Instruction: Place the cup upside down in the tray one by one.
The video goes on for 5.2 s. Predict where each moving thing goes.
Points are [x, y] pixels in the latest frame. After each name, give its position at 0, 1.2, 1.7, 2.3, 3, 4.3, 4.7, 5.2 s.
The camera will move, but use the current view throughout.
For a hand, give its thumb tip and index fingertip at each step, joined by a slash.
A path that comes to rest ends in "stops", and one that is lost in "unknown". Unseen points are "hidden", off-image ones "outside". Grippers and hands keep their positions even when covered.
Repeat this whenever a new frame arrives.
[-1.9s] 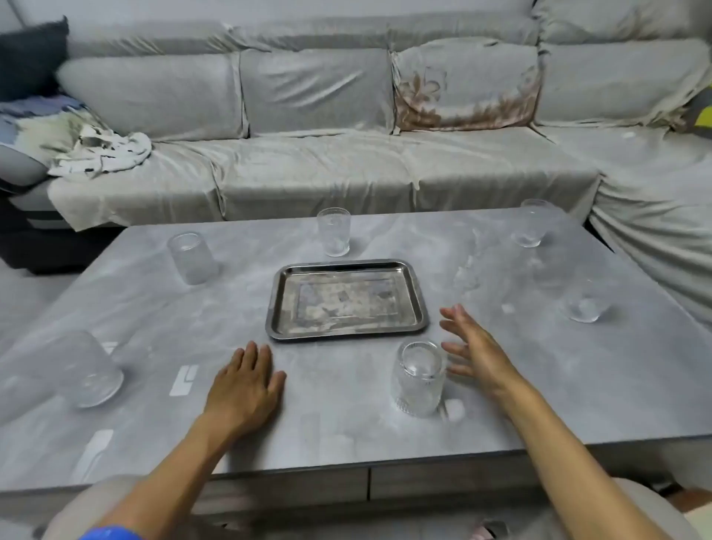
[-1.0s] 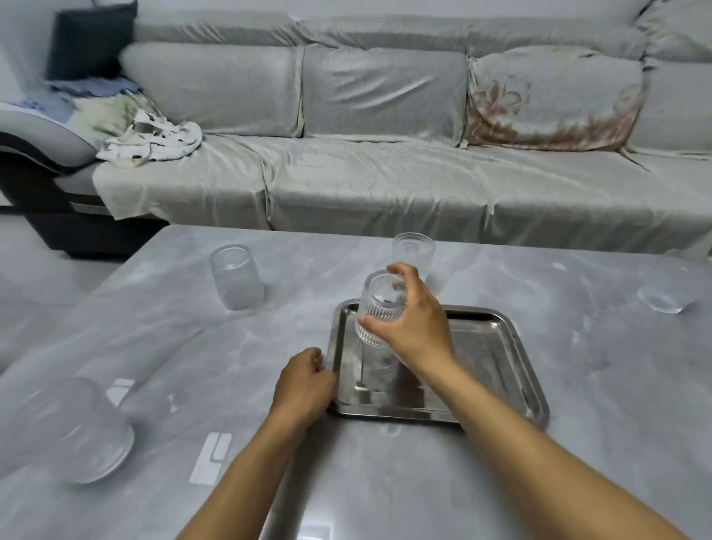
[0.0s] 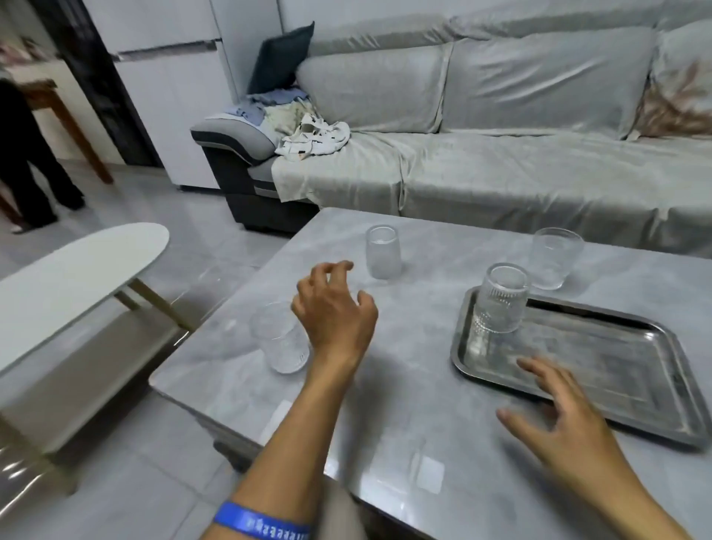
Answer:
clear ribbed glass cup: [280, 337] [620, 305] [556, 307] stops
clear ribbed glass cup: [383, 252] [383, 252] [383, 252] [383, 252] [384, 251] [615, 317] stops
left hand: [360, 301]/[342, 267] [456, 337]/[450, 323] [452, 344]/[463, 337] [435, 318]/[432, 301] [403, 239]/[373, 219] [471, 329]/[473, 337] [471, 324]/[459, 302] [570, 401]/[576, 355]
right hand: [499, 413]/[513, 359] [593, 301]/[643, 274] [533, 315]/[566, 277] [510, 383]/[517, 349] [495, 365]/[498, 349] [591, 325]/[646, 294] [621, 347]/[678, 315] outside

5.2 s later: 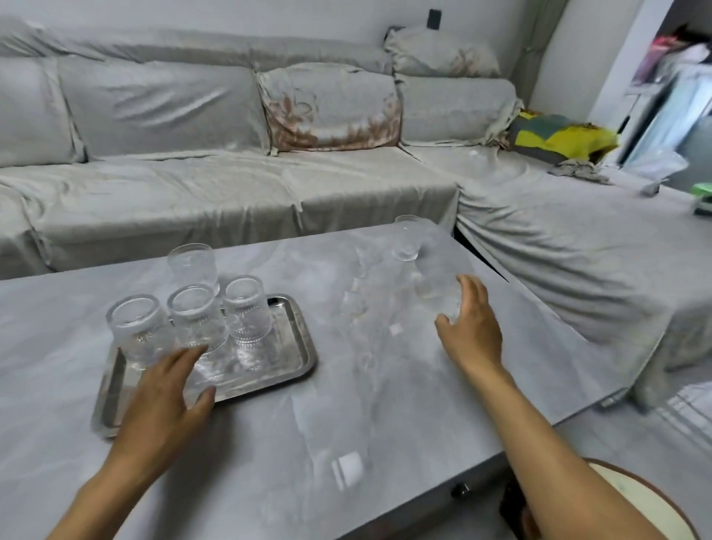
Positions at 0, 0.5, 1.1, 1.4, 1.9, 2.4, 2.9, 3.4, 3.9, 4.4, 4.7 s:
clear ribbed glass cup: [422, 303] [418, 303] [133, 336] [109, 361] [133, 373] [129, 374] [129, 374] [129, 374] [129, 374] [137, 372] [137, 371]
clear ribbed glass cup: [194, 268] [194, 268] [194, 268] [194, 268] [194, 268] [191, 268] [169, 227] [161, 311] [211, 334] [206, 353] [205, 354]
left hand: [208, 402]/[204, 358] [201, 385]/[198, 353] [147, 351]/[111, 327] [146, 363]/[93, 332] [158, 371]/[111, 330] [118, 349]/[126, 342] [97, 313]/[85, 293] [162, 325]/[109, 282] [110, 332]/[101, 309] [128, 352]/[116, 333] [122, 349]/[115, 326]
right hand: [441, 318]/[456, 281] [427, 297]/[428, 300] [179, 346]/[174, 345] [182, 375]/[184, 354] [208, 360]/[205, 343] [188, 263]/[174, 245] [169, 231]/[169, 237] [173, 341]/[184, 290] [173, 361]/[207, 321] [173, 378]/[209, 338] [187, 386]/[218, 330]

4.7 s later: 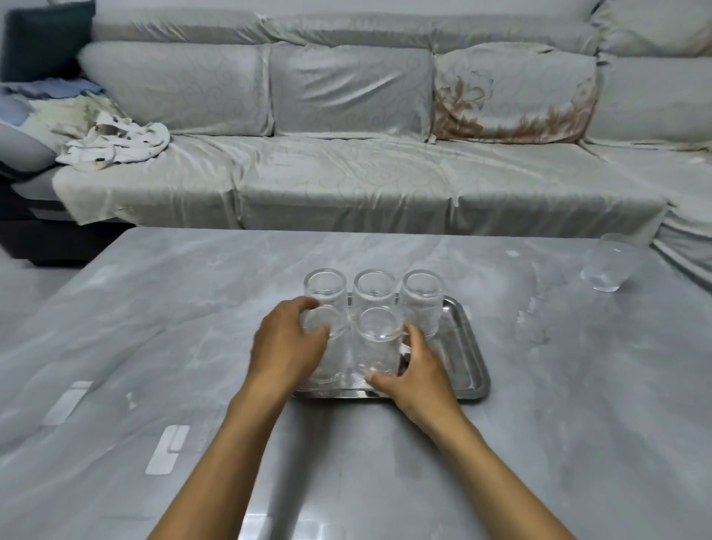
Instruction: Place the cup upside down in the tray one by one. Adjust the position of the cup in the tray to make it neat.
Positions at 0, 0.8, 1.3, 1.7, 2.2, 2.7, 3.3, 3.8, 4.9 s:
clear ribbed glass cup: [610, 263] [610, 263] [619, 257] [571, 284] [407, 321] [463, 326] [444, 342] [429, 344] [429, 346]
left hand: [322, 322]/[315, 297] [561, 360]/[539, 324] [555, 361]/[536, 324] [586, 367]/[543, 312] [434, 350]/[393, 304] [301, 324]/[280, 295] [316, 368]/[308, 345] [317, 366]/[307, 342] [283, 284]/[318, 302]
right hand: [366, 374]/[396, 323] [597, 336]/[599, 310] [607, 290]/[615, 273] [588, 305]/[586, 284] [423, 366]/[432, 298] [437, 344]/[480, 302] [424, 360]/[459, 311] [414, 366]/[448, 314] [454, 298]/[426, 302]

